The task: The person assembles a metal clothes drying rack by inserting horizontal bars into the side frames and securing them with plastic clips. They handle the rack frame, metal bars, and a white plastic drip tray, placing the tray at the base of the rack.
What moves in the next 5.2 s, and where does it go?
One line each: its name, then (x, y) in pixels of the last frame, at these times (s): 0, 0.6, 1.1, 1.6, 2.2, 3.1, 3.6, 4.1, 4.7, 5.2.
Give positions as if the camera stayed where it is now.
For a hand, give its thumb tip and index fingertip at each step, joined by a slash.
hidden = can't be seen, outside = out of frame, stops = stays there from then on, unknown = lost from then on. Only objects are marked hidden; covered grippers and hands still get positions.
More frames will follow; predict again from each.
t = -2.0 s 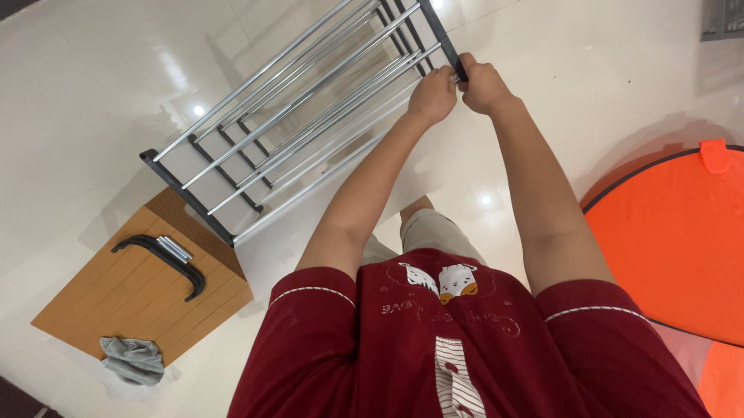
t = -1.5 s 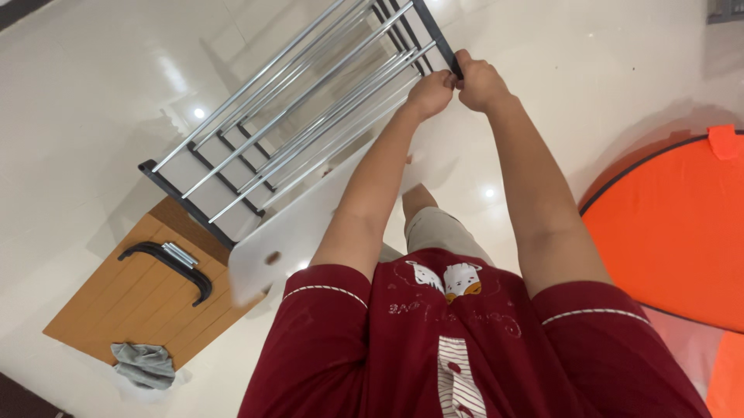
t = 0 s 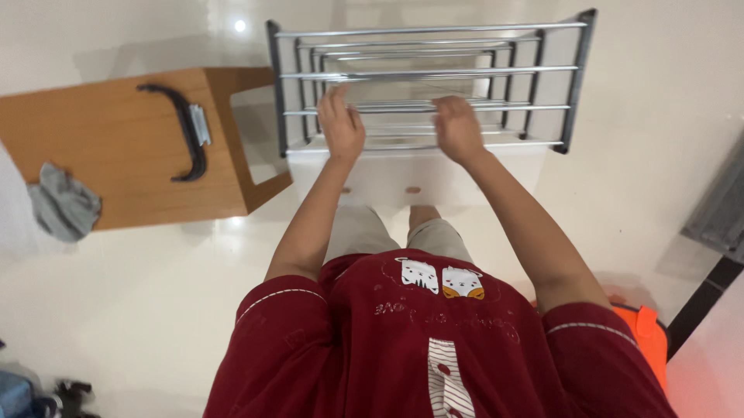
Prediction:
metal rack with black side frames: (428, 93) (458, 109) (448, 101) (444, 108) (440, 126) (459, 113) (457, 104) stops
long silver metal rod: (427, 109) (451, 128) (450, 125) (441, 136) (430, 150) (418, 125) (418, 125) (418, 125) (418, 125) (437, 129)
left hand: (350, 108)/(346, 86) (314, 129)/(302, 111) (315, 126)/(306, 108) (320, 124)/(311, 105) (324, 121)/(316, 100) (349, 41)/(337, 39) (353, 29)/(343, 40) (360, 26)/(351, 37) (333, 33)/(326, 44) (348, 80)/(341, 73)
right hand: (437, 117)/(435, 102) (321, 124)/(321, 119) (324, 121)/(329, 118) (329, 121)/(333, 117) (330, 117)/(333, 112) (350, 70)/(346, 49) (354, 65)/(357, 58) (357, 63)/(357, 59) (357, 65)/(354, 49) (349, 79)/(354, 75)

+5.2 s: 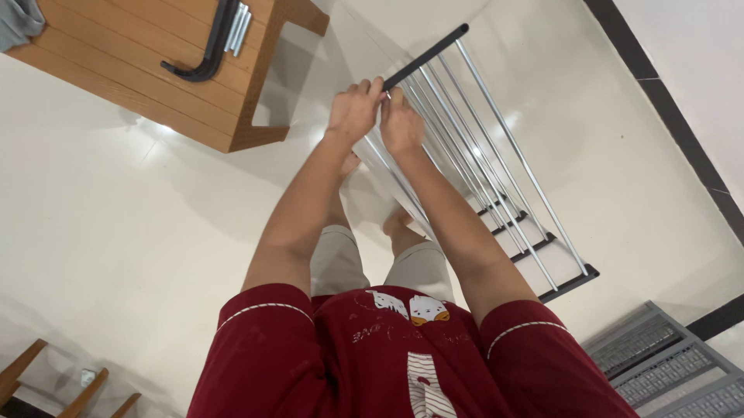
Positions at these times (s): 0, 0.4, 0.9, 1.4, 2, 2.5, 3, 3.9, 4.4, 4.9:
metal rack with black side frames: (471, 180) (472, 180) (467, 178) (460, 175) (456, 173) (452, 170) (457, 173) (460, 181) (435, 153) (408, 111)
long silver metal rod: (453, 207) (452, 206) (451, 197) (443, 196) (441, 193) (437, 190) (440, 200) (456, 204) (426, 172) (396, 126)
small black plastic clip: hidden hidden (396, 107) (390, 108) (384, 107) (382, 106) (405, 134) (406, 162) (407, 178) (407, 178)
left hand: (382, 97)/(378, 85) (381, 96)/(378, 83) (370, 83)/(374, 82) (363, 88)/(367, 86) (360, 83)/(365, 86) (359, 84)/(363, 87) (360, 88)/(369, 91) (360, 115)/(378, 94) (359, 95)/(377, 76) (347, 89)/(365, 83)
right hand: (385, 97)/(391, 95) (383, 99)/(390, 96) (380, 96)/(384, 96) (368, 98)/(377, 105) (364, 95)/(376, 109) (362, 96)/(375, 108) (387, 133)/(397, 115) (445, 223)/(454, 214) (437, 212)/(446, 204) (451, 203)/(475, 201)

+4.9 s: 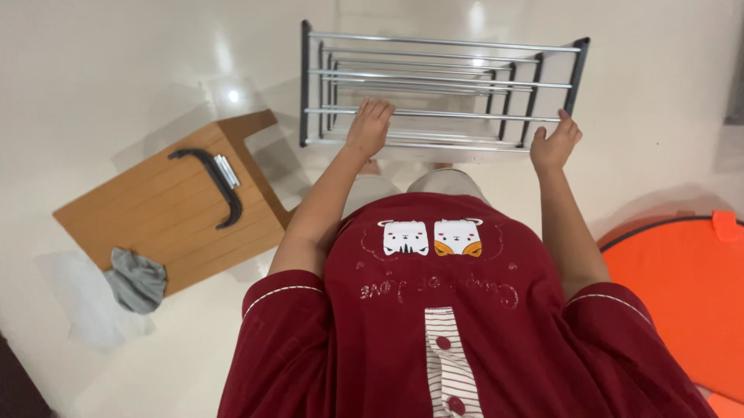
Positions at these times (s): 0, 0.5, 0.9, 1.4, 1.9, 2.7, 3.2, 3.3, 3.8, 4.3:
metal rack with black side frames: (439, 95) (427, 95) (424, 93) (425, 89) (430, 83) (427, 81) (430, 76) (431, 79) (439, 76) (438, 68)
long silver metal rod: (436, 115) (427, 116) (425, 120) (425, 110) (430, 103) (423, 108) (427, 96) (428, 97) (432, 98) (436, 91)
left hand: (385, 123)/(393, 108) (377, 117)/(382, 115) (380, 121)/(374, 126) (391, 114)/(382, 110) (389, 107)/(387, 94) (384, 106)/(378, 115) (383, 98)/(384, 89) (384, 99)/(380, 89) (385, 100)/(373, 96) (383, 101)/(379, 92)
right hand: (542, 127)/(563, 106) (552, 143)/(566, 123) (548, 145)/(562, 123) (547, 144)/(560, 126) (550, 138)/(563, 120) (549, 135)/(561, 118) (549, 131)/(562, 118) (548, 132)/(562, 118) (551, 130)/(568, 114) (562, 106)/(573, 90)

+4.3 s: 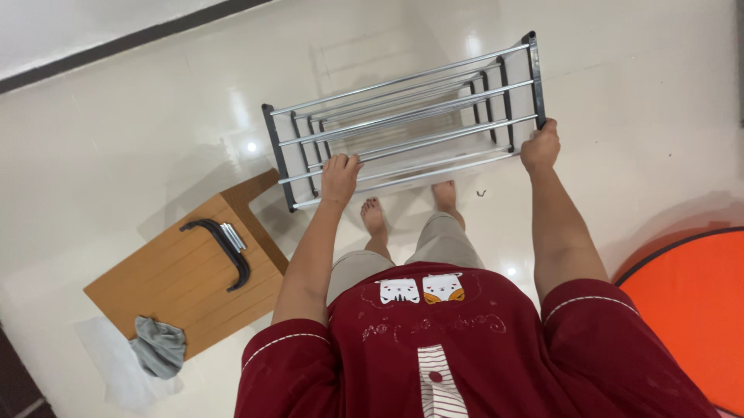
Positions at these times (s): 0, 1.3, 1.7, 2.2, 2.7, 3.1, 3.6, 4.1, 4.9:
metal rack with black side frames: (407, 128) (422, 120) (426, 119) (423, 119) (425, 120) (427, 117) (426, 121) (428, 122) (421, 140)
long silver metal rod: (408, 149) (420, 151) (422, 143) (420, 152) (421, 144) (423, 149) (421, 145) (394, 146) (391, 175)
left hand: (362, 166)/(356, 159) (370, 168)/(364, 177) (375, 162)/(371, 157) (374, 168)/(368, 180) (380, 157)/(375, 153) (378, 165)/(375, 176) (379, 161)/(374, 154) (346, 160)/(340, 181) (339, 202)/(337, 205)
right hand: (535, 137)/(542, 122) (551, 125)/(561, 110) (551, 124)/(561, 108) (550, 125)/(561, 111) (550, 125)/(563, 110) (554, 123)/(565, 107) (554, 125)/(565, 110) (559, 123)/(570, 109) (533, 117)/(531, 103)

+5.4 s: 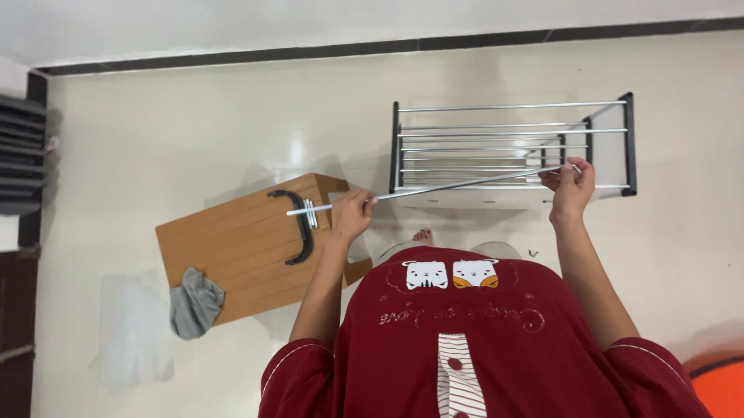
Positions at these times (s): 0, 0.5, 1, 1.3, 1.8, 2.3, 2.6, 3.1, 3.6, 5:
long silver metal rod: (432, 189) (417, 190) (414, 213) (419, 229) (306, 299) (284, 218) (295, 203) (269, 203) (281, 194) (255, 226)
left hand: (376, 198)/(373, 199) (371, 204)/(366, 201) (382, 226)/(375, 224) (388, 244)/(382, 246) (318, 297)/(319, 298) (307, 275)/(301, 265) (320, 263)/(316, 256) (300, 260)/(294, 253) (316, 259)/(307, 252) (336, 222)/(330, 203)
right hand: (567, 164)/(570, 158) (558, 152)/(556, 144) (557, 160)/(554, 156) (557, 149)/(554, 146) (424, 191)/(445, 173) (368, 244)/(369, 229) (364, 255)/(362, 243) (386, 259)/(383, 249) (390, 258)/(387, 247) (436, 205)/(438, 193)

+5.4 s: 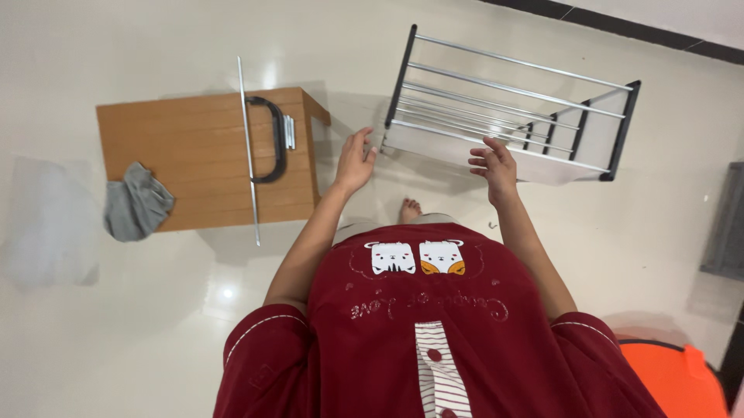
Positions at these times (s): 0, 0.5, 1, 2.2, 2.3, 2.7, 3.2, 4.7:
metal rack with black side frames: (509, 114) (509, 114) (509, 114) (489, 118) (485, 122) (493, 128) (485, 122) (474, 137)
left hand: (374, 150)/(369, 128) (384, 151)/(379, 129) (359, 145)/(353, 127) (382, 159)/(385, 148) (385, 158)/(386, 156) (384, 161)/(385, 159) (445, 180)/(451, 166) (423, 122)/(427, 98)
right hand: (487, 150)/(485, 138) (506, 146)/(502, 135) (477, 159)/(473, 149) (591, 194)/(605, 183) (590, 188)/(605, 179) (596, 194)/(610, 182) (590, 192)/(594, 184) (594, 173)/(598, 174)

